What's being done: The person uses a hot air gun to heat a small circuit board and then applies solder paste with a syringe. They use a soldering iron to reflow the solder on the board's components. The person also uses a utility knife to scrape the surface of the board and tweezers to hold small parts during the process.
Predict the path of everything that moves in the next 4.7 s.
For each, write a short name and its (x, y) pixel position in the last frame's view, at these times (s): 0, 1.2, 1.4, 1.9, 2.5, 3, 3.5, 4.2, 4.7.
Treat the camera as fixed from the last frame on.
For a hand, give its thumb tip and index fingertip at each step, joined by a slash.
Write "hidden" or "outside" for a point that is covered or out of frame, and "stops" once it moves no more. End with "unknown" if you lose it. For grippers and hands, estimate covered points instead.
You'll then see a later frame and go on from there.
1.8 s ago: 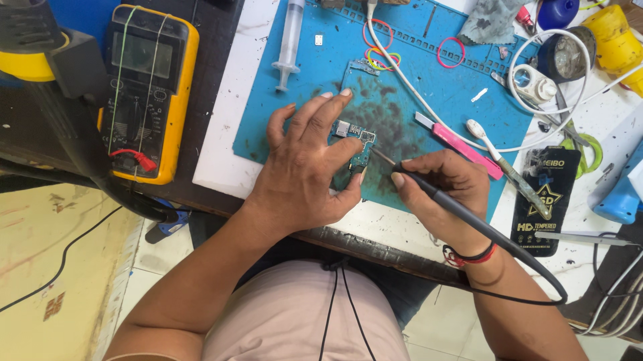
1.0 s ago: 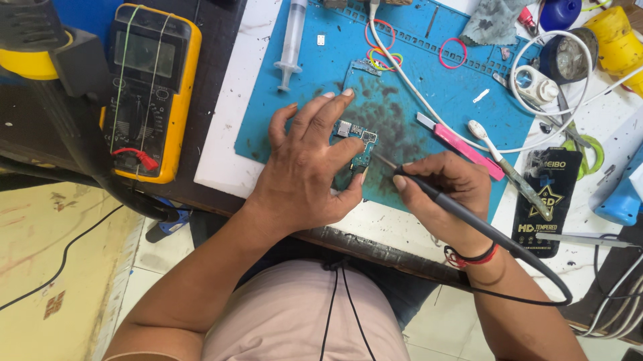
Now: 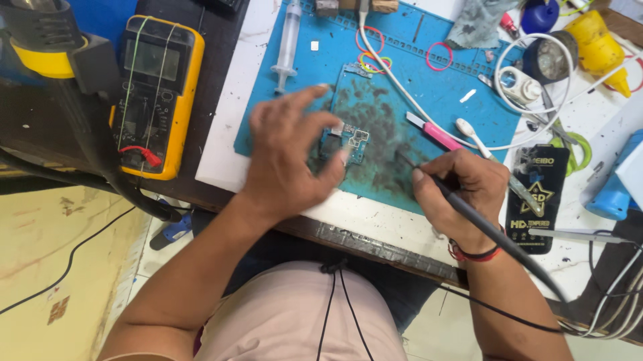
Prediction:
black soldering iron: (465, 209) (427, 134) stops
clear syringe with green label: (288, 44) (303, 136) (305, 131) (320, 138) (321, 144) (324, 145) (323, 148) (325, 149) (312, 122)
metal tweezers: (580, 236) (580, 236) (580, 236) (580, 236) (574, 230) (642, 238) (456, 202) (451, 200) (457, 194)
left hand: (339, 150)/(331, 122) (271, 124)/(300, 129) (277, 124)/(302, 132) (292, 119)/(315, 132) (294, 125)/(318, 134) (295, 124)/(320, 141) (295, 126)/(318, 144) (296, 125)/(320, 146) (279, 116)/(295, 113)
right hand: (418, 166)/(429, 168) (601, 146)/(601, 127) (594, 141)/(600, 130) (561, 140)/(569, 132) (587, 244)/(583, 228) (639, 257)/(633, 240) (428, 199)/(449, 195) (423, 192)/(443, 189) (443, 196)/(457, 188)

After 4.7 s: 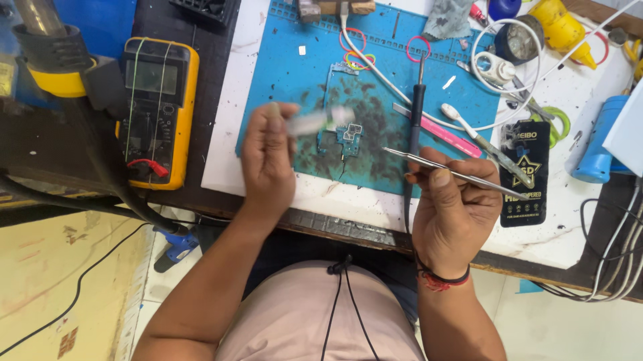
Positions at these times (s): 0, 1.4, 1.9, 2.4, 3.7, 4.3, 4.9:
black soldering iron: (415, 125) (420, 117) (466, 5) hidden (442, 184) stops
clear syringe with green label: (309, 123) (221, 52) stops
metal tweezers: (454, 173) (294, 118) (285, 123) (288, 123) (315, 133) stops
left hand: (280, 117)/(295, 115) (332, 131)/(327, 122) (328, 130)/(320, 122) (331, 128)/(323, 120) (349, 132)/(338, 135) stops
right hand: (442, 175)/(454, 166) (415, 138)/(429, 124) (415, 17)/outside unknown

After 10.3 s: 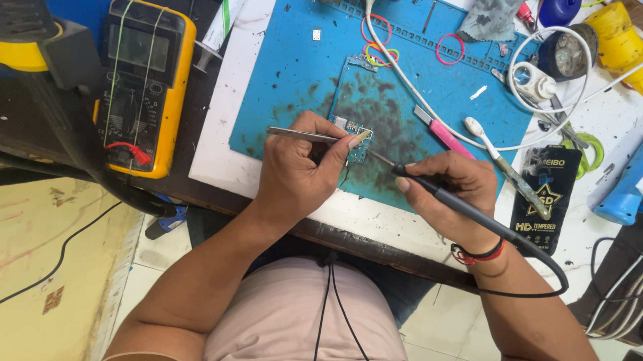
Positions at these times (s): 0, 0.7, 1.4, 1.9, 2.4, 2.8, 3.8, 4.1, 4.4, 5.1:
black soldering iron: (453, 203) (457, 201) (464, 199) (466, 200) (479, 203) (430, 225) (427, 220) stops
metal tweezers: (315, 137) (309, 135) (296, 104) (286, 81) stops
small blue circuit board: (354, 130) (354, 130) (354, 130) (354, 130) (356, 140) stops
right hand: (403, 181)/(413, 170) (406, 182)/(414, 171) (407, 174)/(415, 161) (414, 175)/(422, 163) (432, 172)/(439, 158) (400, 189)/(411, 183) (396, 186)/(408, 181) (395, 186)/(407, 179) (393, 183)/(405, 176) (390, 183)/(402, 177)

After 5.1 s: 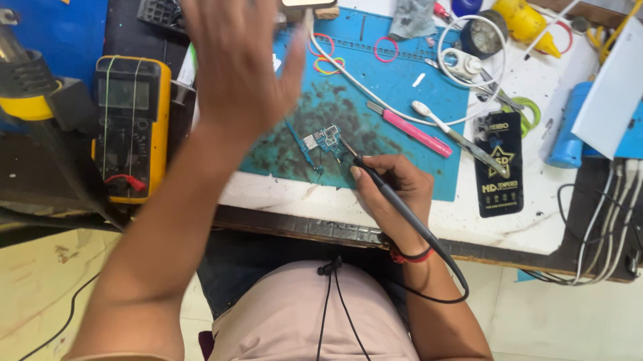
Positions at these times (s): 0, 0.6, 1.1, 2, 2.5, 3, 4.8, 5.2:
left hand: (304, 35)/(282, 13) (335, 160)/(316, 124) unknown
right hand: (358, 169)/(367, 162) (359, 171)/(368, 164) (359, 172)/(368, 165) (360, 171)/(369, 164) (359, 170)/(368, 160) (358, 172)/(367, 163) (365, 172)/(374, 165) (369, 176)/(377, 170)

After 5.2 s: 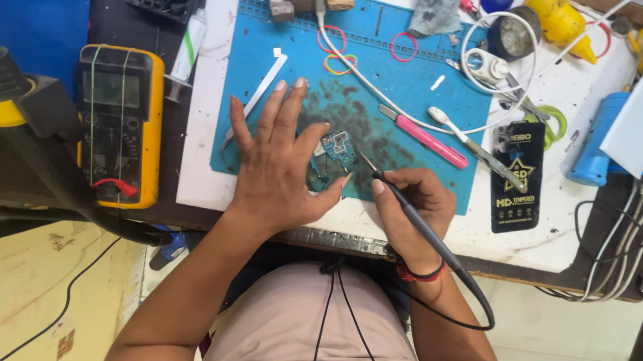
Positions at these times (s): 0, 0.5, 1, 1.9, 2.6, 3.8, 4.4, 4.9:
left hand: (344, 181)/(325, 127) (333, 176)/(335, 139) (333, 176)/(335, 140) (332, 176)/(335, 138) (333, 175)/(335, 138) (332, 176)/(336, 138) (332, 176)/(335, 139) (336, 165)/(334, 124)

